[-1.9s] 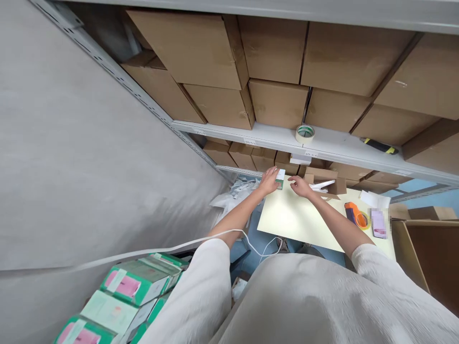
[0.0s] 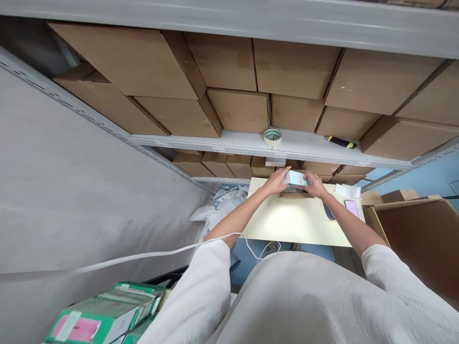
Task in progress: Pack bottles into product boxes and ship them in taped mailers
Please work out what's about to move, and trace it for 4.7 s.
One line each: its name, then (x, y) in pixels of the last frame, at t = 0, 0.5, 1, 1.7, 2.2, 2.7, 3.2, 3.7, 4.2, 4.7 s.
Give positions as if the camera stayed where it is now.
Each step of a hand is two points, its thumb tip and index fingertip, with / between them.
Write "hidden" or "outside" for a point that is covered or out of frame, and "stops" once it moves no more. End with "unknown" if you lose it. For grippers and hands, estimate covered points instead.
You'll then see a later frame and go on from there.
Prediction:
small green and white product box: (297, 179) (294, 180) (295, 184) (297, 191) (297, 191) (297, 191) hidden hidden hidden hidden
left hand: (287, 186)/(291, 167) (284, 191)/(287, 176) (286, 193)/(285, 181) (285, 190)/(282, 177) (280, 202)/(281, 182) (284, 200)/(278, 181) (283, 195)/(286, 188) (291, 200)/(294, 192) (301, 203)/(304, 195) (300, 202)/(305, 194)
right hand: (302, 187)/(303, 180) (301, 190)/(300, 184) (301, 192)/(299, 188) (313, 187)/(315, 182) (311, 197)/(312, 185) (314, 192)/(311, 189) (310, 195)/(308, 189) (309, 197)/(307, 190) (328, 208)/(331, 208) (326, 208)/(328, 208)

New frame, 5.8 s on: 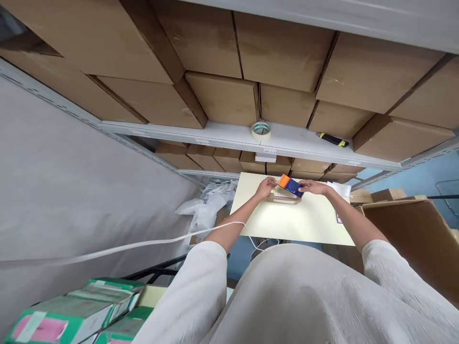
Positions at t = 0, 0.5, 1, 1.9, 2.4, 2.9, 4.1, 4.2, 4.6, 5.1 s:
orange and blue tape dispenser: (291, 185) (292, 186) (292, 187) (285, 184) (290, 186) (288, 185) (286, 185) (286, 185) (286, 186) (308, 190)
left hand: (273, 183)/(276, 180) (279, 179)/(277, 176) (279, 183)/(277, 176) (271, 183)/(264, 175) unknown
right hand: (297, 190)/(294, 190) (300, 192)/(295, 190) (299, 192)/(294, 190) (295, 195)/(293, 186) (298, 197)/(295, 187) (298, 194)/(293, 183) (297, 193)/(293, 184) (297, 193)/(293, 183) (299, 193)/(293, 184) (321, 195)/(316, 189)

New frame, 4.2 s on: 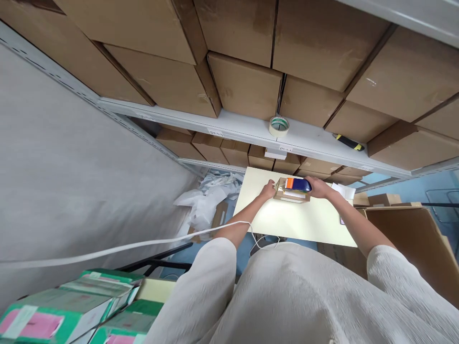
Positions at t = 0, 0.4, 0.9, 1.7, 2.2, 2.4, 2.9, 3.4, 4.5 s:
orange and blue tape dispenser: (298, 184) (298, 186) (318, 192) (333, 196) (321, 195) (317, 194) (316, 193) (314, 192) (331, 184)
left hand: (277, 190)/(276, 183) (283, 199)/(287, 175) (282, 198)/(286, 177) (282, 198)/(287, 178) (282, 199)/(288, 180) stops
right hand: (307, 193)/(303, 183) (309, 194)/(304, 184) (331, 197)/(325, 190) (346, 202)/(341, 196) (333, 200)/(327, 193) (329, 199)/(322, 191) (325, 198)/(320, 190) (320, 196)/(318, 189) (341, 189)/(337, 187)

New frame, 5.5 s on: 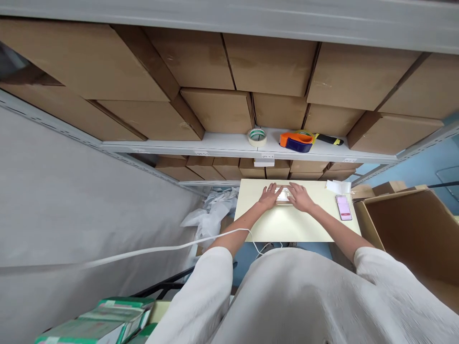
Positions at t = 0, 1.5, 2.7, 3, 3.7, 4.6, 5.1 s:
white shipping label: (337, 186) (337, 186) (335, 184) (337, 183) (344, 173) (340, 179) (339, 180)
white label backing paper: (339, 187) (339, 187) (347, 180) (349, 180) (353, 169) (350, 173) (349, 175)
left hand: (275, 202)/(282, 186) (308, 208)/(313, 200) (337, 196)/(337, 193) (337, 193)/(338, 190) (335, 184)/(337, 180) (328, 182)/(331, 178) (323, 180)/(327, 177)
right hand: (288, 196)/(285, 186) (317, 203)/(315, 197) (341, 186)/(346, 185) (345, 186)/(344, 188) (342, 181)/(344, 181) (346, 181)/(347, 179) (354, 185)/(349, 184)

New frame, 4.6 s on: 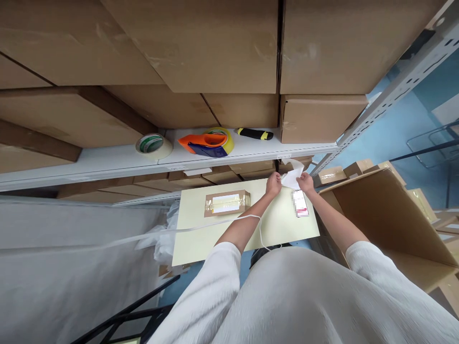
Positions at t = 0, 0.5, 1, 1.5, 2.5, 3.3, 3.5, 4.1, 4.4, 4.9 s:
white shipping label: (290, 179) (288, 179) (282, 178) (272, 178) (244, 193) (221, 205) stops
white label backing paper: (296, 172) (299, 172) (302, 176) (299, 180) stops
left hand: (278, 182)/(281, 177) (272, 182)/(274, 178) (265, 181)/(268, 178) (262, 182)/(265, 179) (230, 194)/(230, 192) (214, 208)/(209, 200) (213, 209)/(208, 198) (213, 209)/(213, 196) (215, 210)/(215, 198) (220, 215)/(226, 202)
right hand: (298, 178)/(299, 176) (308, 182)/(304, 180) (306, 186)/(306, 184) (306, 189)/(308, 185) (257, 193)/(261, 193) (233, 204)/(236, 201) (235, 205)/(238, 197) (237, 206)/(237, 201) (237, 206)/(236, 200) (225, 215)/(226, 203)

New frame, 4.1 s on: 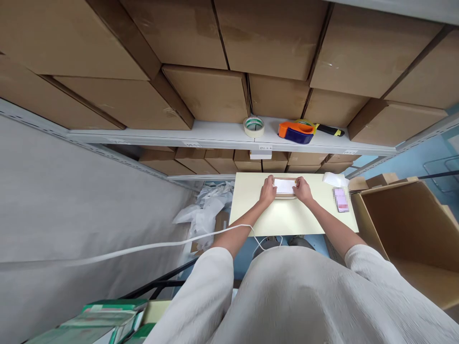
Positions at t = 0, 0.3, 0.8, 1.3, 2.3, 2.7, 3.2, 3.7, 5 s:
small brown cardboard mailer box: (285, 189) (284, 189) (284, 188) (285, 188) (315, 204) (364, 215) (412, 218) (407, 217) (341, 211)
white shipping label: (285, 186) (284, 187) (284, 187) (285, 186) (315, 203) (364, 214) (412, 218) (409, 217) (341, 211)
left hand: (274, 188)/(274, 177) (276, 188)/(276, 178) (281, 193)/(284, 184) (280, 198)/(281, 179) (303, 209)/(316, 194) (349, 219)/(368, 202) (387, 212)/(405, 206) (384, 212)/(397, 209) (338, 209)/(338, 204)
right hand: (295, 188)/(296, 183) (295, 188)/(294, 183) (285, 194)/(283, 184) (289, 198)/(289, 179) (321, 216)/(320, 199) (368, 231)/(370, 214) (410, 238)/(419, 226) (404, 234)/(410, 226) (339, 220)/(342, 216)

